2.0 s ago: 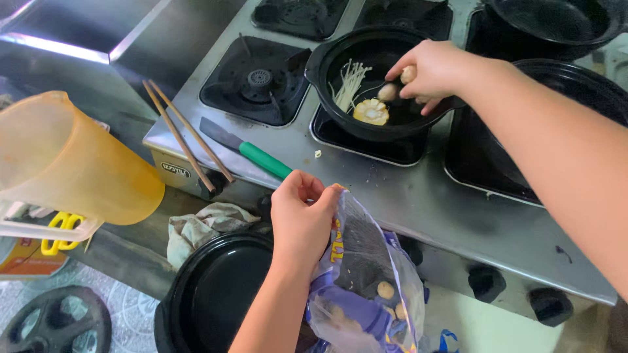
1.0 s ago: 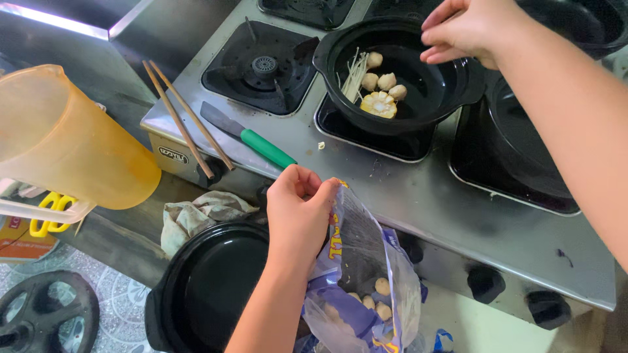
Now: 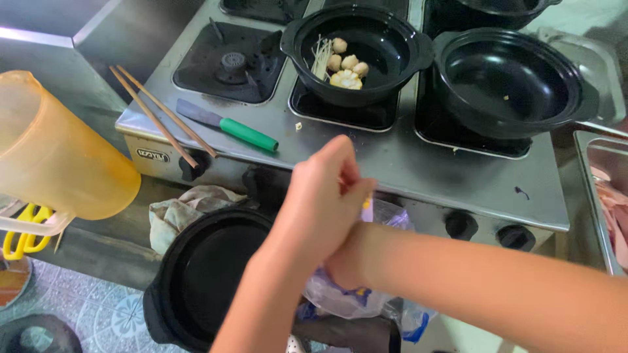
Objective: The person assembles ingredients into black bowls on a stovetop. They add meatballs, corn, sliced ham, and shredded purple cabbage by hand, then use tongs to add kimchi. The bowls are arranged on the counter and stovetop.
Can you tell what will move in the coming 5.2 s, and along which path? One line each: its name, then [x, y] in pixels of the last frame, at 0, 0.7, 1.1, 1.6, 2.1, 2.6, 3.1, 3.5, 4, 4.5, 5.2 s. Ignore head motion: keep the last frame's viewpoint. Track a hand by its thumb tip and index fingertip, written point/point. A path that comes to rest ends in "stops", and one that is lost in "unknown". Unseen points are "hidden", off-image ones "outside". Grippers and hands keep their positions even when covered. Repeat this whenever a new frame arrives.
purple and clear plastic meatball bag: [358, 270] [371, 283] [376, 265] [355, 229] [341, 226] [358, 235] [365, 245] [355, 215] [362, 223] [370, 262] [362, 258]
pair of meatballs: hidden hidden hidden [382, 24] [386, 64] stops
left hand: [375, 185]/[350, 178] [389, 200]/[365, 200] [377, 179]/[354, 180] [329, 143]/[307, 150] [324, 137]/[307, 142] [371, 184]/[350, 183] [391, 245]/[360, 211] [327, 154]/[320, 152] [342, 155]/[334, 158] [396, 219]/[391, 215] [381, 196]/[378, 195]
right hand: [327, 269]/[329, 263] [337, 276]/[339, 265] [334, 275]/[337, 263] [374, 40]/[362, 31] [331, 198]/[329, 200] [347, 269]/[347, 259] [355, 268]/[353, 255] [370, 81]/[371, 85] [368, 171]/[359, 174] [364, 298]/[358, 288] [369, 290]/[345, 271]

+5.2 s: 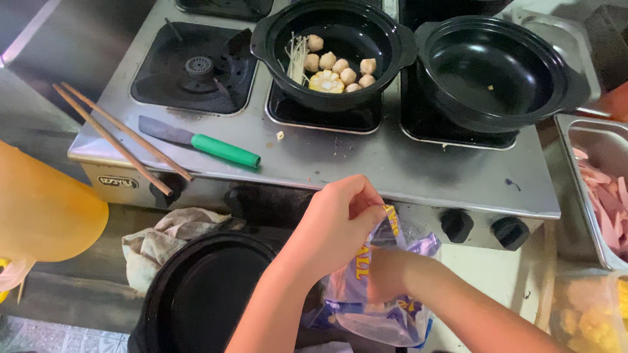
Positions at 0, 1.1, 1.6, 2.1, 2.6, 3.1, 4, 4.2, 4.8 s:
purple and clear plastic meatball bag: [378, 284] [523, 347] outside [488, 315] [538, 331] [520, 325] stops
bunch of pink ham slices: hidden hidden hidden [576, 188] outside [535, 87] [321, 23] [339, 20] [343, 60]
left hand: [383, 212]/[379, 210] [544, 247]/[539, 251] outside [520, 296]/[515, 288] [567, 301]/[551, 291] [520, 163]/[502, 173] outside/[309, 4] outside/[328, 13] [363, 52]/[354, 62]
right hand: [375, 302]/[347, 285] [522, 315]/[493, 289] [626, 213]/outside [570, 195]/[588, 195] outside [571, 119]/[608, 91] [338, 7]/[331, 6] [355, 27]/[355, 13] [422, 50]/[422, 41]

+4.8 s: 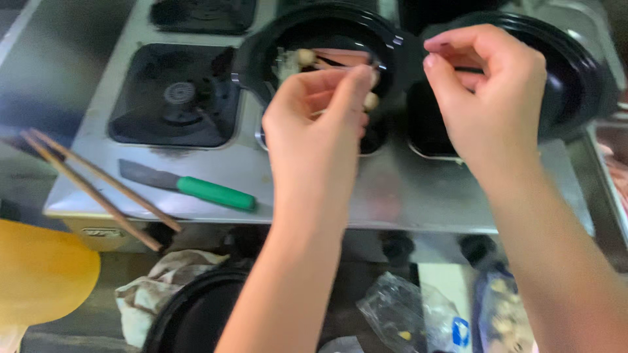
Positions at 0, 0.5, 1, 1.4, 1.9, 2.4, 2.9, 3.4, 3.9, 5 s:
bunch of pink ham slices: hidden hidden outside outside [616, 193] outside outside outside outside [379, 57]
left hand: [363, 71]/[352, 79] outside outside outside outside outside outside outside outside [351, 186]/[362, 198]
right hand: [433, 58]/[432, 46] outside [627, 234]/outside outside [614, 222]/outside outside outside outside/[627, 215] outside [352, 26]/[362, 52]

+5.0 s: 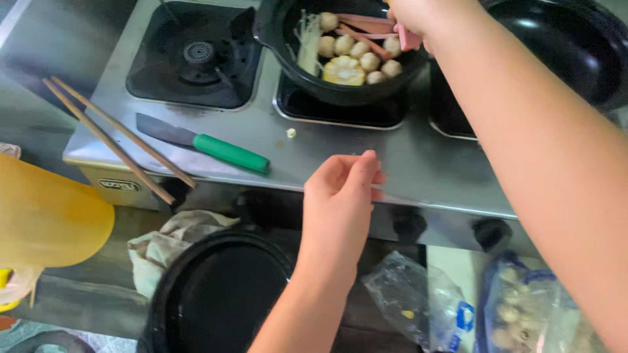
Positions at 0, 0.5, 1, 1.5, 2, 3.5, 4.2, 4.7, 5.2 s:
bunch of pink ham slices: [406, 31] [369, 47] [369, 47] [369, 47] [369, 47] hidden hidden hidden hidden
left hand: [371, 155]/[380, 169] [373, 148]/[392, 170] [507, 286]/[493, 291] outside outside outside unknown
right hand: outside/[390, 23] [380, 52]/[378, 71] [549, 297]/[542, 294] outside outside outside unknown

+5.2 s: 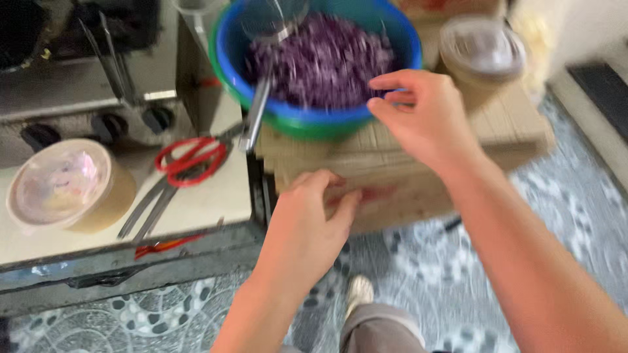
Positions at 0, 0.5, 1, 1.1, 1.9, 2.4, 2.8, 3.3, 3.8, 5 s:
handful of shredded purple cabbage: hidden [315, 54] [332, 17] [333, 6] [333, 7] [334, 20] [328, 12] outside outside [295, 274]
left hand: [354, 195]/[339, 184] [333, 68]/[326, 75] [327, 65]/[322, 75] [321, 62]/[319, 71] [307, 61]/[306, 76] [305, 57]/[303, 72] [305, 36]/[307, 47] [299, 61]/[278, 63] outside outside/[235, 313]
right hand: [373, 106]/[374, 88] [322, 78]/[310, 35] [331, 23]/outside [334, 15]/outside [338, 19]/[326, 9] [329, 24]/[325, 18] [331, 3]/[319, 9] outside outside [298, 281]/[273, 283]

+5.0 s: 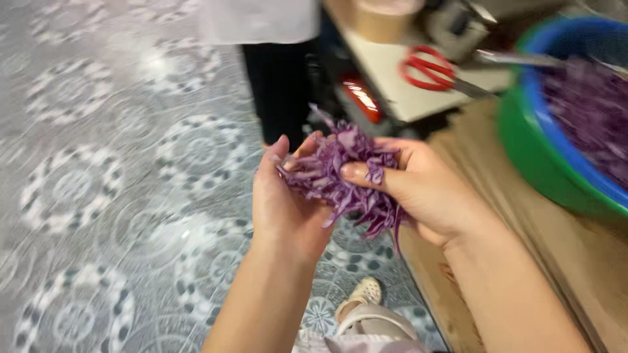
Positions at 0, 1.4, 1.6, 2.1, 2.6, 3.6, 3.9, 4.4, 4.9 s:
handful of shredded purple cabbage: [351, 176] outside outside outside outside outside outside outside outside
left hand: [282, 140]/[314, 139] outside outside outside outside outside outside outside outside
right hand: [350, 172]/[341, 161] outside outside outside outside outside outside outside outside

